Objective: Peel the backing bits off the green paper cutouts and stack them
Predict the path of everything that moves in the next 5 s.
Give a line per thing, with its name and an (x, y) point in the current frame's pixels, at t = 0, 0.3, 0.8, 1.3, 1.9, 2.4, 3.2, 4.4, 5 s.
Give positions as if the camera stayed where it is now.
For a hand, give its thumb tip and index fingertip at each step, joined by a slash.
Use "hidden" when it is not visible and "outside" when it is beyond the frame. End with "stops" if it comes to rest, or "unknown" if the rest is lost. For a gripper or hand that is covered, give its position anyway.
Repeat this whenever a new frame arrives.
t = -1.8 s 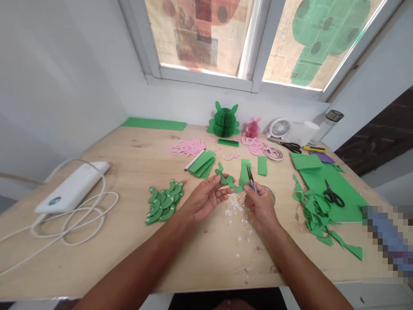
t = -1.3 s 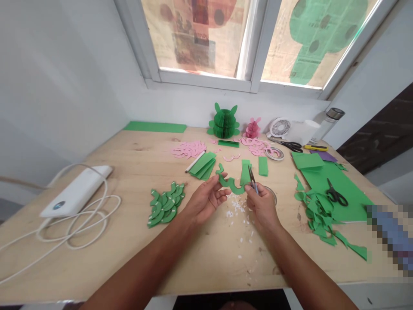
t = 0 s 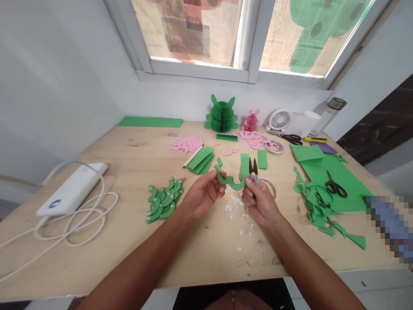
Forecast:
green wavy paper cutout: (230, 182) (230, 189) (227, 203) (235, 178) (225, 181) (225, 181) (227, 180) (231, 185) (232, 182)
small blue thread snips: (254, 171) (250, 173) (244, 181) (261, 171) (251, 177) (249, 176) (247, 177) (256, 181) (256, 181)
left hand: (218, 173)/(223, 174) (221, 175)/(224, 178) (224, 186)/(229, 194) (224, 174)/(232, 177) (224, 182)/(228, 169) (223, 186)/(226, 169) (226, 183)/(223, 179) (231, 188)/(231, 171) (234, 187)/(228, 186)
right hand: (246, 180)/(248, 186) (244, 183)/(245, 190) (240, 195)/(237, 198) (251, 176)/(250, 182) (244, 183)/(243, 175) (244, 182)/(245, 177) (242, 182)/(240, 181) (235, 191)/(226, 192) (235, 193)/(233, 196)

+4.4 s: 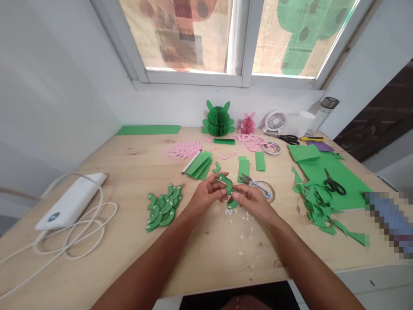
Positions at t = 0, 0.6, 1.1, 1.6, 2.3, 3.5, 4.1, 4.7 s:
green wavy paper cutout: (229, 189) (231, 186) (229, 188) (234, 194) (234, 194) (228, 202) (225, 203) (223, 204)
left hand: (230, 191)/(229, 175) (232, 191)/(227, 189) (231, 189)/(227, 188) (235, 196)/(233, 194) (234, 193)/(232, 192) (233, 192)/(233, 190) (231, 189)/(228, 193) (229, 189)/(227, 195)
right hand: (233, 195)/(225, 196) (234, 196)/(232, 199) (232, 193)/(232, 196) (233, 189)/(233, 192) (236, 189)/(237, 193) (233, 192)/(231, 195) (232, 195)/(232, 189) (234, 195)/(228, 194)

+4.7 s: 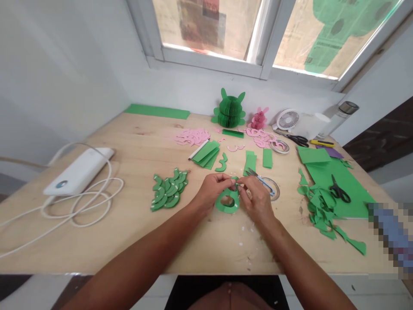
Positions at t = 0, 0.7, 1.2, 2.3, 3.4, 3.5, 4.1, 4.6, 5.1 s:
green wavy paper cutout: (229, 195) (229, 196) (229, 196) (232, 186) (230, 176) (229, 177) (228, 176) (233, 177) (234, 178)
left hand: (238, 182)/(234, 187) (238, 181)/(234, 186) (237, 180)/(233, 185) (238, 178)/(234, 176) (234, 176)/(232, 178) (234, 177)/(233, 177) (233, 176)/(230, 177) (236, 179)/(232, 180) (237, 180)/(234, 180)
right hand: (241, 187)/(235, 187) (241, 188)/(238, 185) (242, 187)/(239, 186) (239, 184)/(239, 187) (240, 189)/(234, 185) (240, 189)/(234, 185) (241, 188)/(238, 188) (239, 187)/(239, 190) (241, 188)/(241, 193)

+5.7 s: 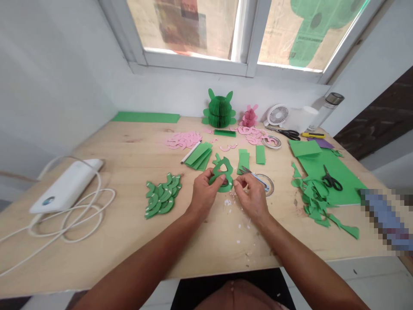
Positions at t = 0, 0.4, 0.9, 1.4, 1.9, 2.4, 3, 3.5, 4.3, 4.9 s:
green wavy paper cutout: (224, 175) (226, 176) (223, 174) (221, 173) (221, 172) (224, 175) (228, 174) (227, 177) (229, 177) (233, 186)
left hand: (227, 176)/(224, 175) (229, 178)/(228, 178) (226, 176)/(224, 175) (224, 174)/(221, 172) (225, 174)/(221, 172) (227, 176)/(226, 176) (225, 173)/(226, 172) (228, 178)/(225, 169) (229, 180)/(226, 172) (234, 182)/(232, 179)

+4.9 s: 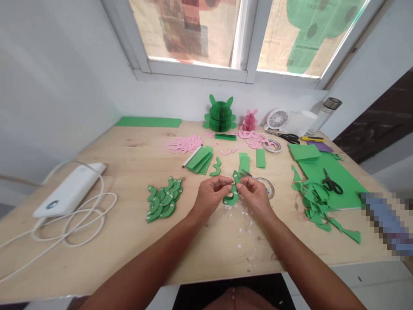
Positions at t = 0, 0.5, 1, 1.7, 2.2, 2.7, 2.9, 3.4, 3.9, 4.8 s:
green wavy paper cutout: (234, 189) (228, 194) (228, 199) (227, 201) (231, 198) (231, 199) (231, 200) (231, 202) (231, 202) (236, 193)
left hand: (235, 186)/(233, 183) (233, 185)/(229, 185) (230, 182)/(228, 187) (230, 182)/(229, 187) (230, 184)/(230, 182) (231, 187)/(233, 187) (231, 187)/(233, 186) (231, 189)/(233, 189) (230, 188)/(233, 189) (219, 180)/(224, 179)
right hand: (236, 184)/(237, 186) (232, 188)/(233, 191) (230, 191)/(231, 195) (230, 191)/(232, 195) (233, 188)/(235, 192) (234, 189)/(235, 193) (234, 190)/(235, 193) (234, 190)/(236, 195) (233, 190)/(236, 195) (240, 181)/(242, 188)

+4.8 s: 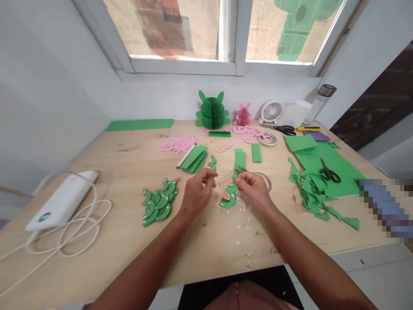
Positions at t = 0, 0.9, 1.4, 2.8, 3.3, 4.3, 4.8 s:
green wavy paper cutout: (230, 190) (227, 184) (226, 182) stops
left hand: (213, 178)/(218, 176) (228, 185)/(226, 183) stops
right hand: (234, 178)/(237, 184) (232, 180)/(233, 185) (233, 181)/(233, 184) (232, 186)/(233, 190) stops

